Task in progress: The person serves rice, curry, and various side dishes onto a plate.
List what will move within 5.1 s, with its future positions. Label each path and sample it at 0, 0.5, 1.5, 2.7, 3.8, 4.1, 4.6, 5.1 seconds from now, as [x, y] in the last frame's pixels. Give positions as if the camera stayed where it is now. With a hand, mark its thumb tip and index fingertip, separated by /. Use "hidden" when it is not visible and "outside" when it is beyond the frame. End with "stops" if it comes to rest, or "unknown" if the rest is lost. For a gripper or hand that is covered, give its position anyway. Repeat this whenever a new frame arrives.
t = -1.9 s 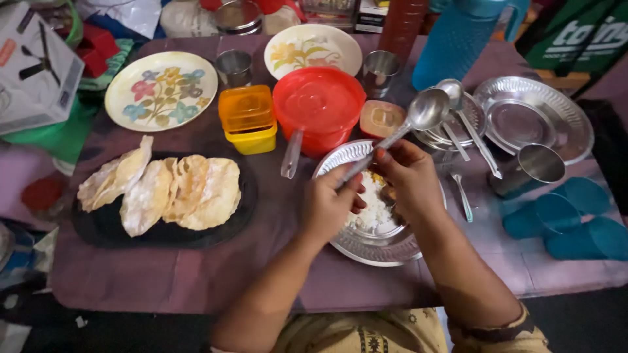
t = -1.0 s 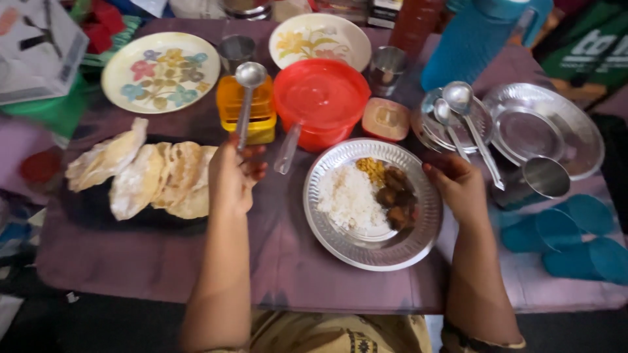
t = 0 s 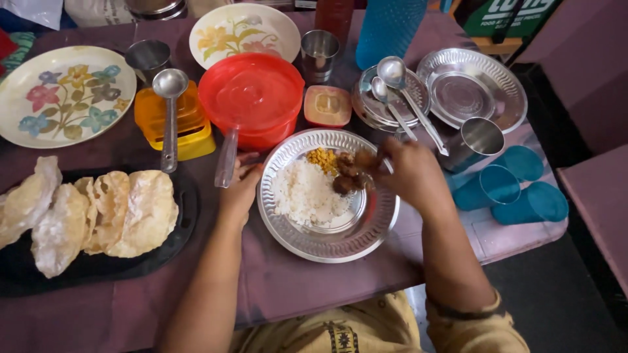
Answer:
small steel spoon: [392, 108] [392, 108] [392, 108] [392, 108] [367, 99] [330, 108] [336, 98] [336, 98]
left hand: [261, 167]/[257, 155] [264, 170]/[259, 163] [269, 169]/[261, 158] [271, 168]/[261, 156] [299, 168]/[292, 156] [301, 174]/[296, 160] [302, 182]/[300, 166] [392, 126]/[384, 96]
right hand: [375, 174]/[386, 153] [367, 163]/[380, 148] [294, 233]/[285, 184] [302, 184]/[295, 178] [386, 120]/[385, 117] [356, 127]/[352, 119] [419, 112]/[422, 99] [421, 114]/[433, 100]

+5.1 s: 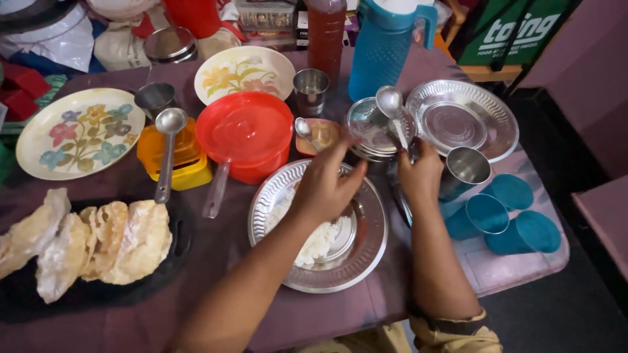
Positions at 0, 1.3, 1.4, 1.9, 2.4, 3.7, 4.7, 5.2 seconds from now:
long steel serving spoon: [398, 127] [407, 125] [408, 125] [419, 112] [413, 111] [403, 126] [400, 145] [400, 146]
round steel lid: [381, 125] [380, 125] [381, 124] [371, 102] [241, 116] [242, 122] stops
left hand: [365, 166]/[357, 137] [354, 115]/[344, 103] [357, 116]/[351, 113] [347, 95]/[341, 81] [265, 140]/[272, 114] [280, 193]/[274, 175] [252, 182]/[270, 176] [252, 186]/[266, 178]
right hand: [404, 149]/[416, 136] [409, 148]/[418, 141] [411, 148]/[420, 142] [417, 140]/[425, 133] [411, 141]/[416, 132] [411, 154]/[411, 133] [408, 153]/[408, 147] [416, 148]/[413, 143]

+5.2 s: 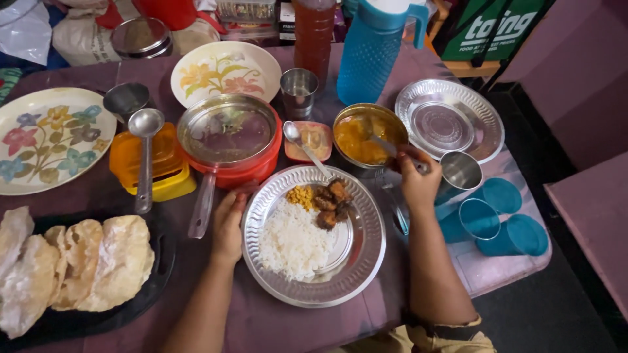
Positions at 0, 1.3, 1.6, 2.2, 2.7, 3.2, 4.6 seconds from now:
steel plate with rice and sides: [314, 235] [324, 237] [327, 240] [334, 259] [331, 233] [327, 227] [326, 217]
left hand: [240, 198]/[254, 188] [269, 203]/[269, 187] [274, 209]/[274, 196] [285, 225]/[288, 211] [270, 218]/[271, 198] [269, 216]/[268, 195] [268, 210]/[266, 190]

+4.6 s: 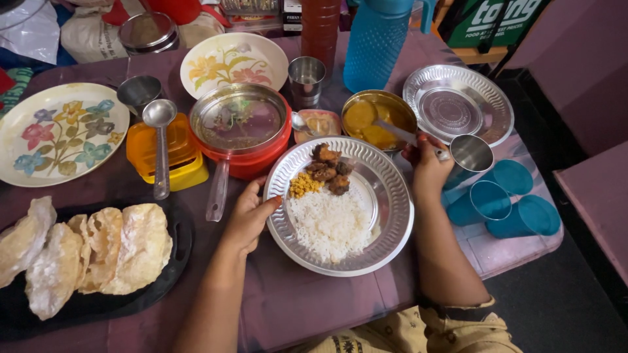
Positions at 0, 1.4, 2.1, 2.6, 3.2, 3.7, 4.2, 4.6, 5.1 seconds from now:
steel plate with rice and sides: [339, 205] [346, 180] [339, 235] [336, 214] [338, 215] [339, 213] [332, 213] [330, 216] [326, 217]
long steel serving spoon: [400, 133] [403, 128] [402, 124] [395, 126] [412, 158] [381, 224] [381, 217] [383, 209] [383, 202]
left hand: [279, 198]/[277, 179] [289, 197]/[275, 167] [279, 222]/[283, 191] [282, 208]/[279, 186] [282, 191]/[283, 183] [283, 190]/[282, 182] [275, 189]/[269, 185] [270, 200]/[261, 178] [268, 193]/[271, 187]
right hand: [425, 138]/[420, 135] [427, 138]/[422, 134] [431, 134]/[426, 132] [428, 138]/[423, 134] [446, 167]/[438, 161] [425, 224]/[415, 220] [428, 218]/[418, 214] [427, 209]/[418, 205] [425, 201]/[417, 198]

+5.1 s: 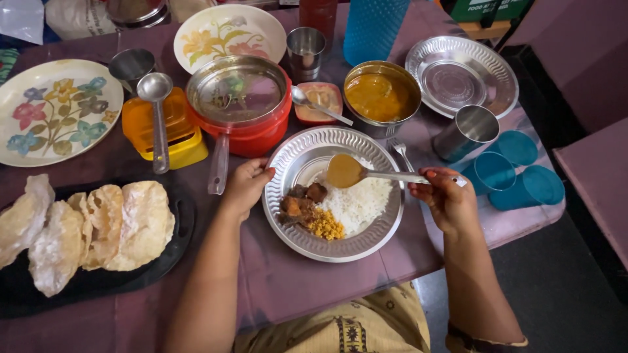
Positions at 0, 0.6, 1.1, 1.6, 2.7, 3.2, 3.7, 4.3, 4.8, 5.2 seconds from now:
long steel serving spoon: [391, 176] [417, 164] [405, 165] [414, 158] [424, 117] [407, 108] [403, 125] [407, 156] [407, 151] [421, 104]
left hand: [273, 169]/[276, 163] [278, 181]/[275, 171] [271, 169]/[272, 166] [275, 178]/[272, 174] [278, 164]/[277, 160] stops
right hand: [434, 174]/[425, 171] [464, 174]/[454, 169] [447, 174]/[440, 168] [451, 168]/[443, 164] [457, 138]/[454, 131] [426, 118]/[424, 112] [445, 139]/[436, 132] [442, 161]/[435, 156] [434, 168]/[431, 159] [444, 112]/[442, 108]

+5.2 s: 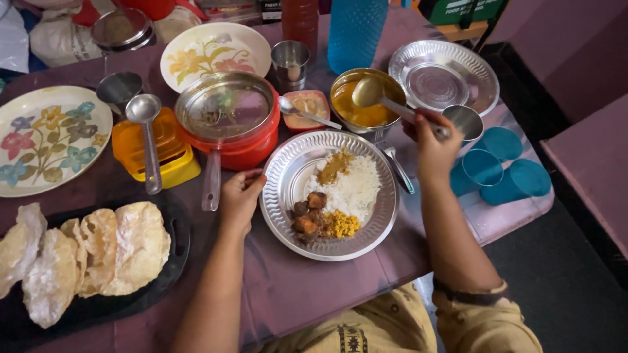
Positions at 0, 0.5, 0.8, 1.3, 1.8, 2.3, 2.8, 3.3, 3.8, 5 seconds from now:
long steel serving spoon: [398, 109] [388, 104] [380, 121] [377, 160] [372, 163] [377, 167] [384, 124] [362, 129] stops
round steel lid: [225, 106] [225, 106] [225, 106] [225, 106] [225, 106] [225, 106] [225, 106] [225, 106] [225, 106] [296, 58]
right hand: [423, 114]/[420, 111] [418, 112]/[415, 110] [428, 131]/[421, 125] [421, 158]/[415, 153] [422, 160]/[415, 154] [427, 172]/[426, 165] [429, 124]/[421, 120] [419, 144]/[424, 133] [279, 148]/[267, 138] [315, 95]/[311, 88]

